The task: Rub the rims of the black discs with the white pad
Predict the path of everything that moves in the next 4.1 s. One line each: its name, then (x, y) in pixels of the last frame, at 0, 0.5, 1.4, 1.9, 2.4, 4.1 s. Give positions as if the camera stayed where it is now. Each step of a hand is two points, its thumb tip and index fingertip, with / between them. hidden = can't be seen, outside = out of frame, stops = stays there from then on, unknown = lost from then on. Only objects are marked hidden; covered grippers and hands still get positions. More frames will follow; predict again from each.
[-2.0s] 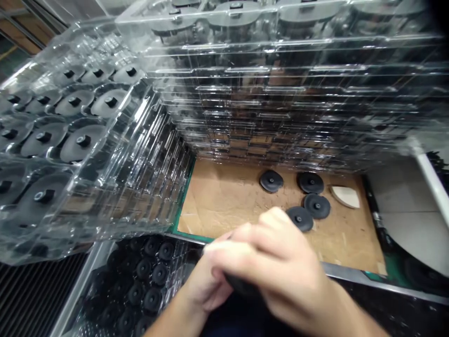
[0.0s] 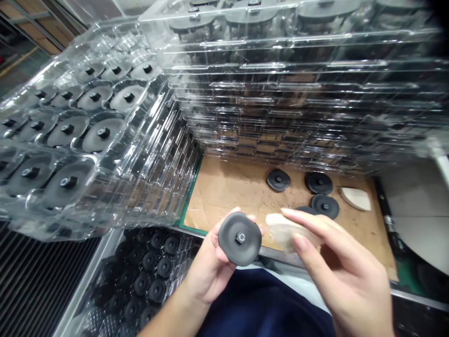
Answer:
black disc: (240, 239) (241, 232) (241, 251) (242, 253) (243, 255) hidden
white wedge-shaped pad: (288, 232) (281, 239) (275, 246) (267, 236) (255, 222) (217, 236)
left hand: (235, 257)/(239, 214) (243, 243)/(250, 217) (237, 260)/(246, 221) unknown
right hand: (283, 238)/(273, 218) (252, 258)/(229, 242) (278, 240)/(269, 233) (256, 256)/(233, 257) (265, 224)/(247, 223) (245, 237)/(222, 242)

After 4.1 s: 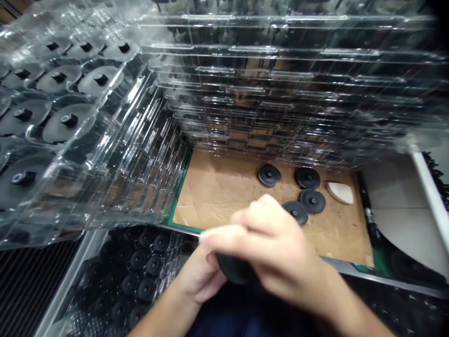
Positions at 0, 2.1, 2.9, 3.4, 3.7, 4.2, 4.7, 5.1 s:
black disc: hidden (209, 15) outside stops
white wedge-shaped pad: (205, 236) (236, 204) stops
black disc: hidden hidden hidden hidden outside hidden (291, 265) (258, 232)

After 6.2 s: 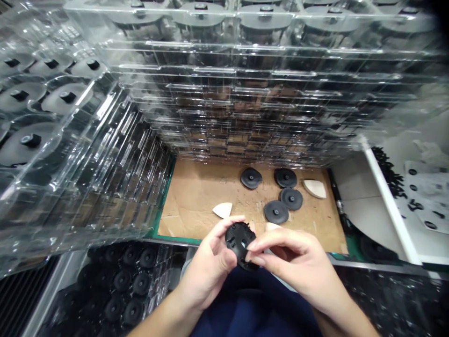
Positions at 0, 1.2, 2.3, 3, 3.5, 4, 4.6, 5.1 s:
white wedge-shaped pad: (222, 210) (222, 210) (232, 211) (212, 215) (235, 230) (240, 234) (243, 236) (203, 250)
black disc: (242, 244) (236, 273) (199, 220) (221, 247) hidden hidden (205, 219) (206, 229)
left hand: (234, 256)/(242, 219) (226, 311)/(242, 255) (194, 230)/(201, 206) (231, 247)/(234, 216) unknown
right hand: (252, 259)/(249, 254) (229, 274)/(237, 282) (226, 216)/(221, 208) (234, 244)/(214, 238) (241, 239)/(216, 252) (231, 223)/(211, 231) (242, 238)/(239, 225) (203, 234)/(191, 231)

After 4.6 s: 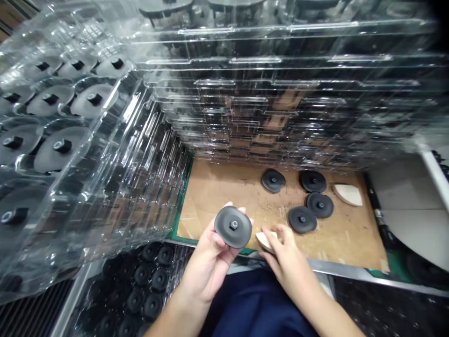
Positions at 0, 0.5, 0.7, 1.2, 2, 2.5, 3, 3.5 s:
white wedge-shaped pad: (265, 242) (241, 268) (251, 264) (275, 257) (260, 228) (253, 273) (307, 242) (263, 253)
black disc: (233, 227) (236, 239) (250, 227) (256, 250) (238, 224) (249, 243) (251, 248) (241, 241)
left hand: (224, 233)/(231, 208) (248, 251)/(240, 213) (254, 257)/(248, 217) (253, 284)/(244, 218) (228, 227)/(231, 204) (256, 272)/(246, 215) (246, 271)/(240, 216) (235, 251)/(235, 217)
right hand: (264, 243)/(260, 229) (241, 251)/(225, 245) (254, 255)/(233, 240) (285, 270)/(269, 261) (262, 223)/(257, 221) (265, 269)/(242, 257) (306, 249)/(292, 238) (271, 247)/(261, 245)

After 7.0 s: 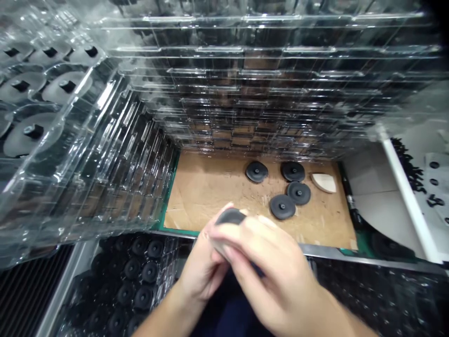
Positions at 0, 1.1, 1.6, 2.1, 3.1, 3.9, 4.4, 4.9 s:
white wedge-shaped pad: (221, 247) hidden (237, 225) (199, 230) (219, 214) (244, 212) (256, 211) (249, 227)
black disc: (230, 223) (231, 242) hidden hidden (223, 233) (236, 251) (225, 245) (227, 263)
right hand: (242, 245)/(221, 239) (251, 220)/(240, 217) (244, 243)/(216, 239) (236, 228)/(211, 227) (236, 228)/(218, 217) (243, 227)/(218, 239) (258, 212)/(249, 204) (239, 247)/(215, 241)

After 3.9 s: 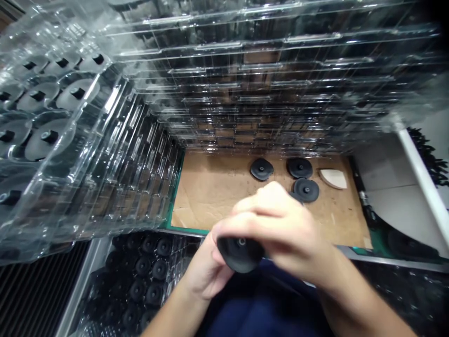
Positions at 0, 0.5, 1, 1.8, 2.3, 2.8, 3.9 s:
white wedge-shaped pad: (249, 211) (261, 210) (254, 225) (233, 270) (240, 225) (240, 213) (245, 209)
black disc: (241, 249) (229, 243) (232, 261) (227, 240) (235, 246) (243, 252) (254, 245)
left hand: (241, 246)/(249, 216) (222, 254)/(236, 213) (222, 254)/(243, 212) (229, 260)/(231, 212) unknown
right hand: (246, 225)/(222, 237) (263, 210)/(254, 202) (242, 244)/(218, 239) (233, 261)/(214, 252) (264, 253)/(238, 237) (255, 212)/(233, 214) (271, 250)/(263, 236)

